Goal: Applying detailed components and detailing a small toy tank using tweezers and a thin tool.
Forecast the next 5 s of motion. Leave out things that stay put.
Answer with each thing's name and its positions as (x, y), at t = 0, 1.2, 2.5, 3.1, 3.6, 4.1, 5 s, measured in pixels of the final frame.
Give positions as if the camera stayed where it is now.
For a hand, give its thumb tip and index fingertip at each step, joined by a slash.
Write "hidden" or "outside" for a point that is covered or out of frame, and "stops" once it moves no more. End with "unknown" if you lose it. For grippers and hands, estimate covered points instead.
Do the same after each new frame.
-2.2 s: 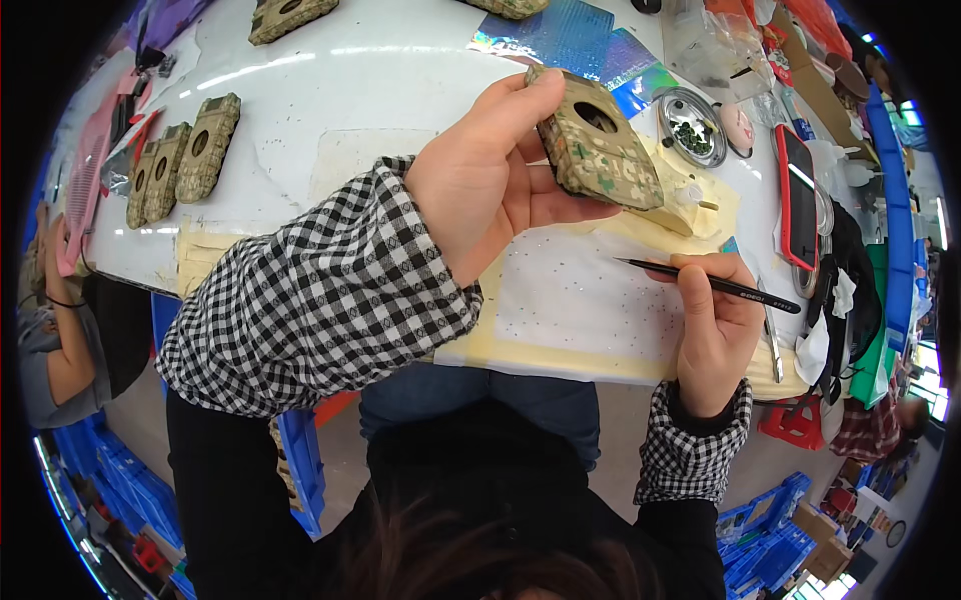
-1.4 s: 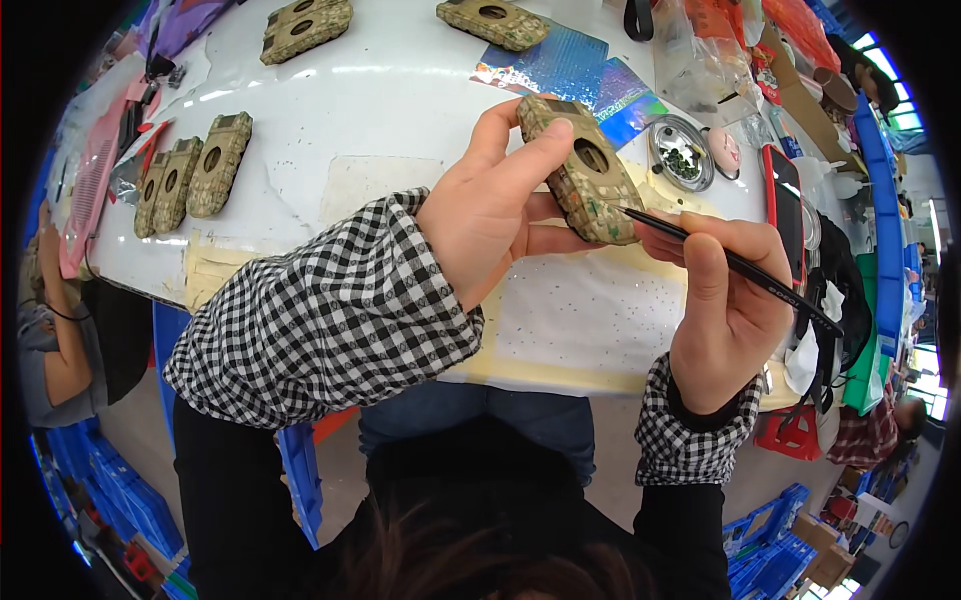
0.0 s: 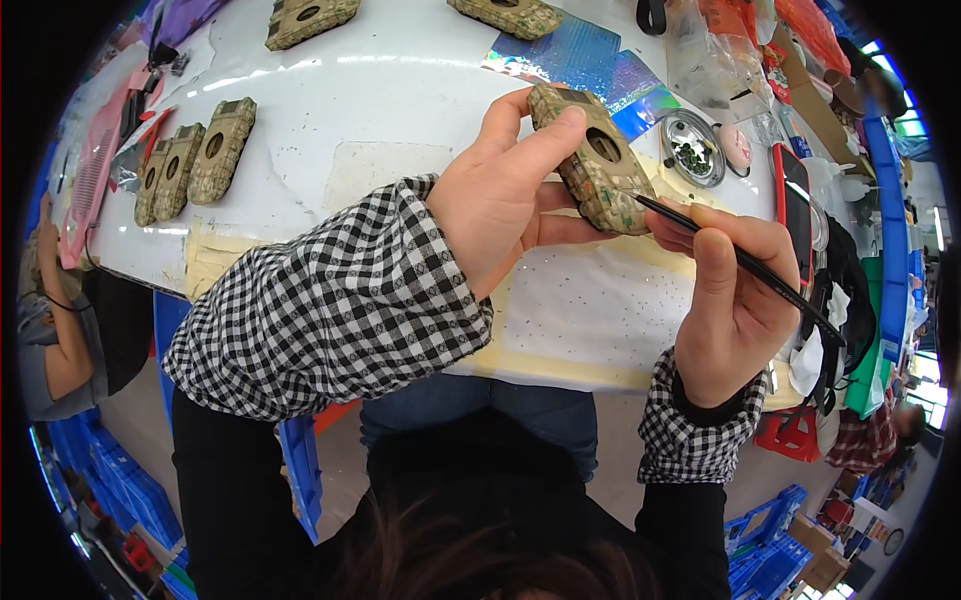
black tweezers: (736, 256) (736, 255) (732, 254) (731, 254) (732, 255) (729, 255) (713, 267)
right hand: (694, 235)/(694, 213) (691, 234)/(696, 213) (706, 232)/(699, 209) (687, 235)/(694, 213) (687, 234)/(694, 213) (698, 232)/(697, 210) (650, 243)/(659, 218)

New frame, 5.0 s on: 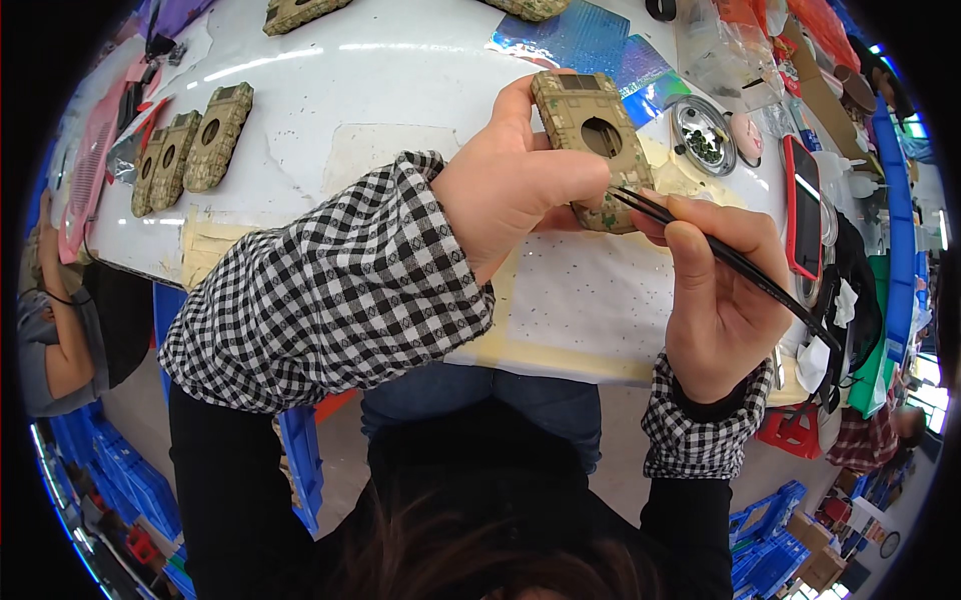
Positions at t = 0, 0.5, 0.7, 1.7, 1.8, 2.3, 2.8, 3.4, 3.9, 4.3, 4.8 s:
left hand: (610, 180)/(564, 100) (609, 181)/(573, 109) (606, 174)/(579, 109) (605, 174)/(581, 112) (607, 176)/(582, 112) (609, 174)/(582, 113) (609, 176)/(584, 113) (591, 165)/(600, 111) stops
right hand: (662, 230)/(672, 204) (677, 230)/(682, 206) (692, 231)/(694, 208) (684, 232)/(690, 208) (685, 233)/(690, 209) (681, 233)/(690, 209) (679, 232)/(690, 205) (698, 231)/(702, 208) (693, 227)/(696, 203) unknown

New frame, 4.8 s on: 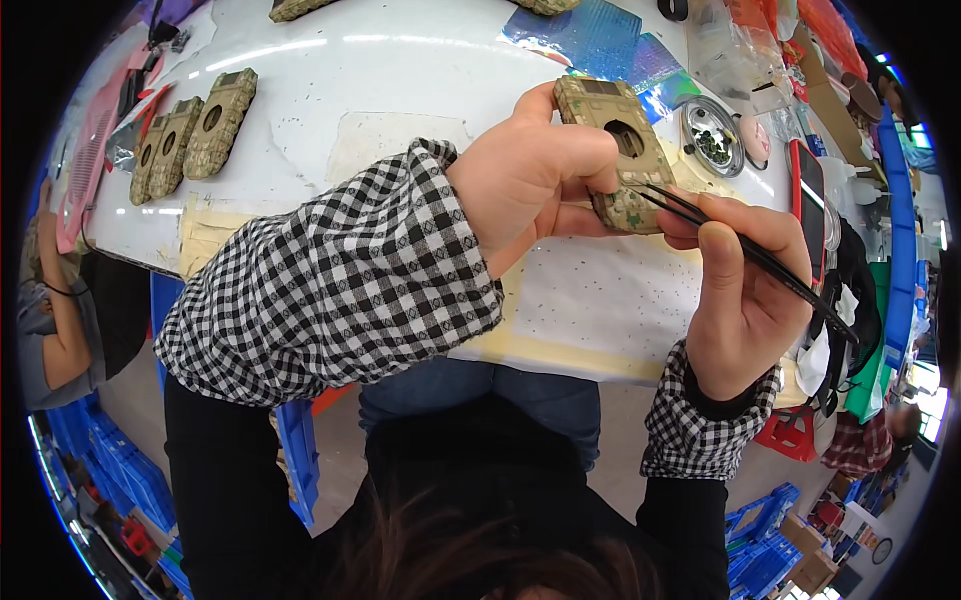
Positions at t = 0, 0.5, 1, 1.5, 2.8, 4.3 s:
camouflage toy tank hull: (619, 154) (631, 145) (629, 138) (627, 127) (608, 91) (614, 132)
black tweezers: (749, 249) (791, 252) (816, 261) hidden (766, 385) (764, 273)
left hand: (607, 165)/(612, 110) (617, 144)/(630, 110) (613, 122)/(635, 114) (605, 104)/(637, 118) (584, 67)/(608, 81) (574, 93)/(610, 86)
right hand: (710, 228)/(711, 205) (799, 249)/(771, 200) (828, 262)/(808, 208) (823, 548)/(716, 460) (788, 393)/(762, 358) (731, 229)/(757, 210)

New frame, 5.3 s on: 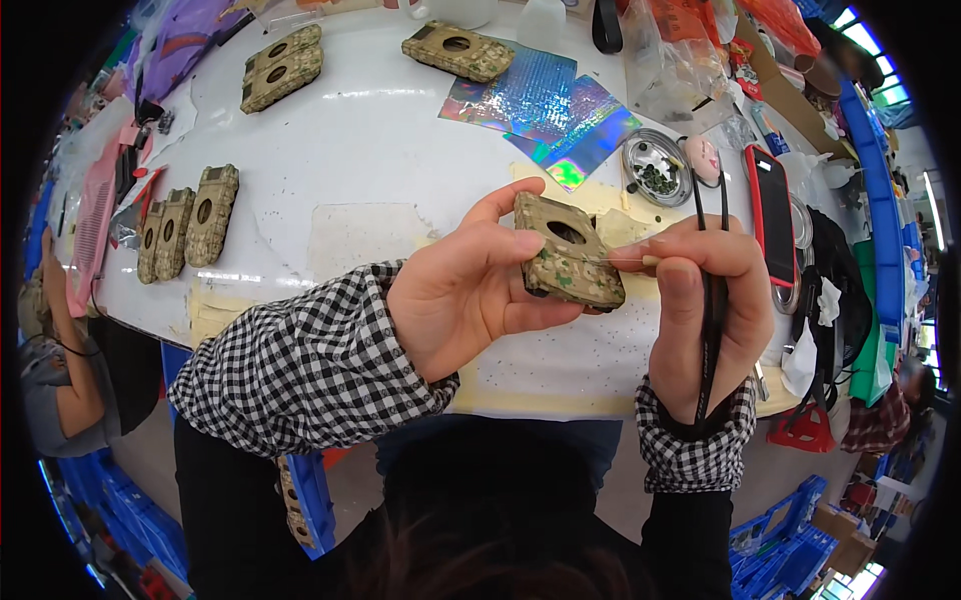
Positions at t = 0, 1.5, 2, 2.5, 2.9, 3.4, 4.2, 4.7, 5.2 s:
black tweezers: (713, 288) (705, 282) (707, 283) (705, 282) (751, 306) (747, 342) (717, 342) stops
thin needle applicator: (619, 261) (614, 255) (619, 253) (616, 250) (695, 242) (667, 246) stops
right hand: (652, 259)/(662, 244) (648, 254)/(654, 241) (659, 247)/(653, 236) (658, 243)/(650, 233) (727, 241)/(738, 242) (730, 325)/(750, 275) (686, 325)/(682, 320) unknown

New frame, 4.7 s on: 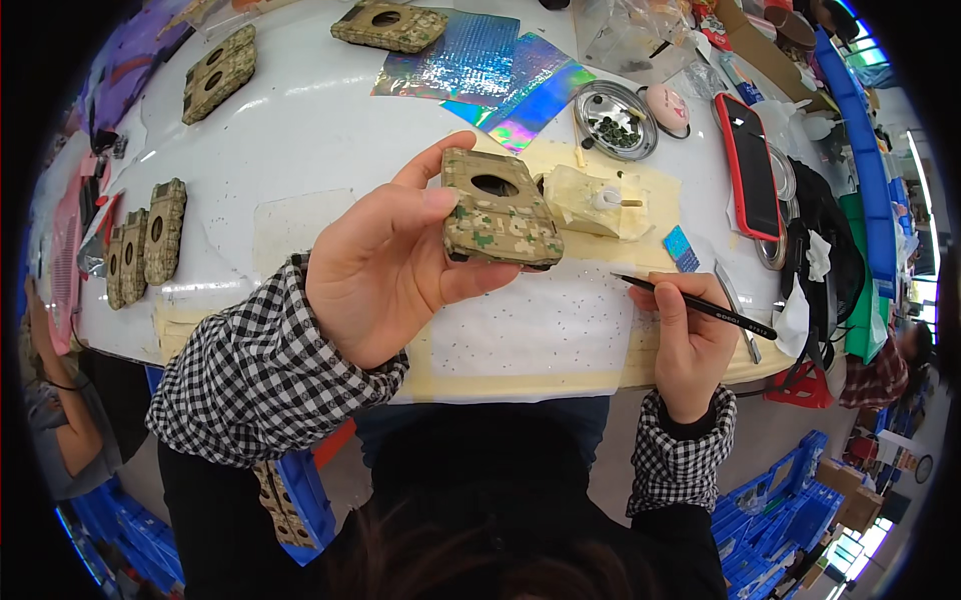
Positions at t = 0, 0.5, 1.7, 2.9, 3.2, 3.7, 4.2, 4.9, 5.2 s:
camouflage toy tank hull: (500, 207) hidden (481, 226) (491, 251) (487, 239) (481, 229) (482, 229) (486, 215) (486, 213)
black tweezers: (698, 305) (699, 305) (675, 197) (664, 213) (671, 211) (663, 212) (661, 211) (656, 266) (637, 278)

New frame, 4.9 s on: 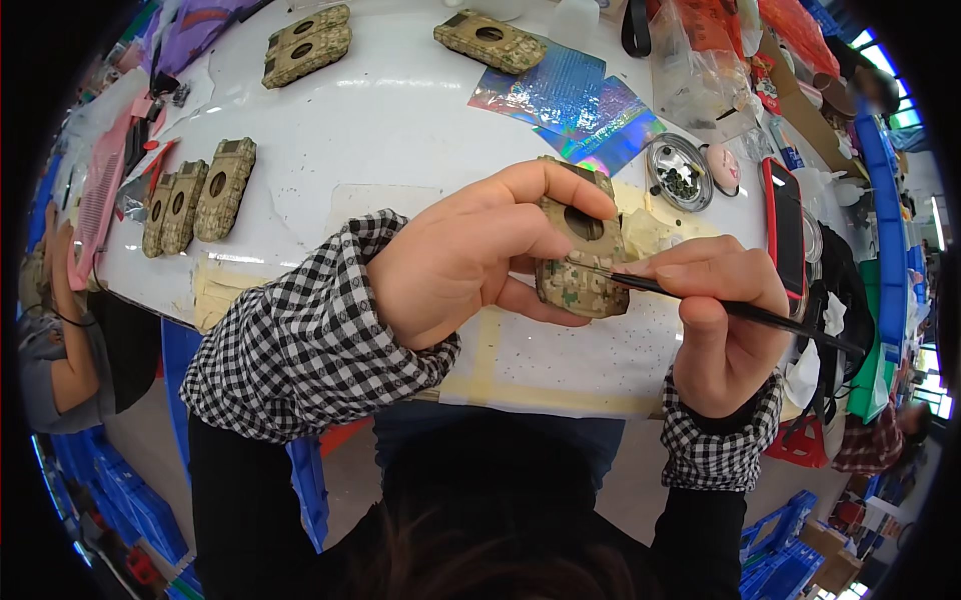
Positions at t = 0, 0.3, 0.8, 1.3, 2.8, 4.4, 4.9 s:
black tweezers: (721, 304) (705, 312) (700, 321) (704, 317) hidden (699, 307) (699, 305)
right hand: (664, 303)/(665, 271) (624, 323)/(637, 276) (609, 330)/(634, 281) (616, 326)/(637, 276) unknown

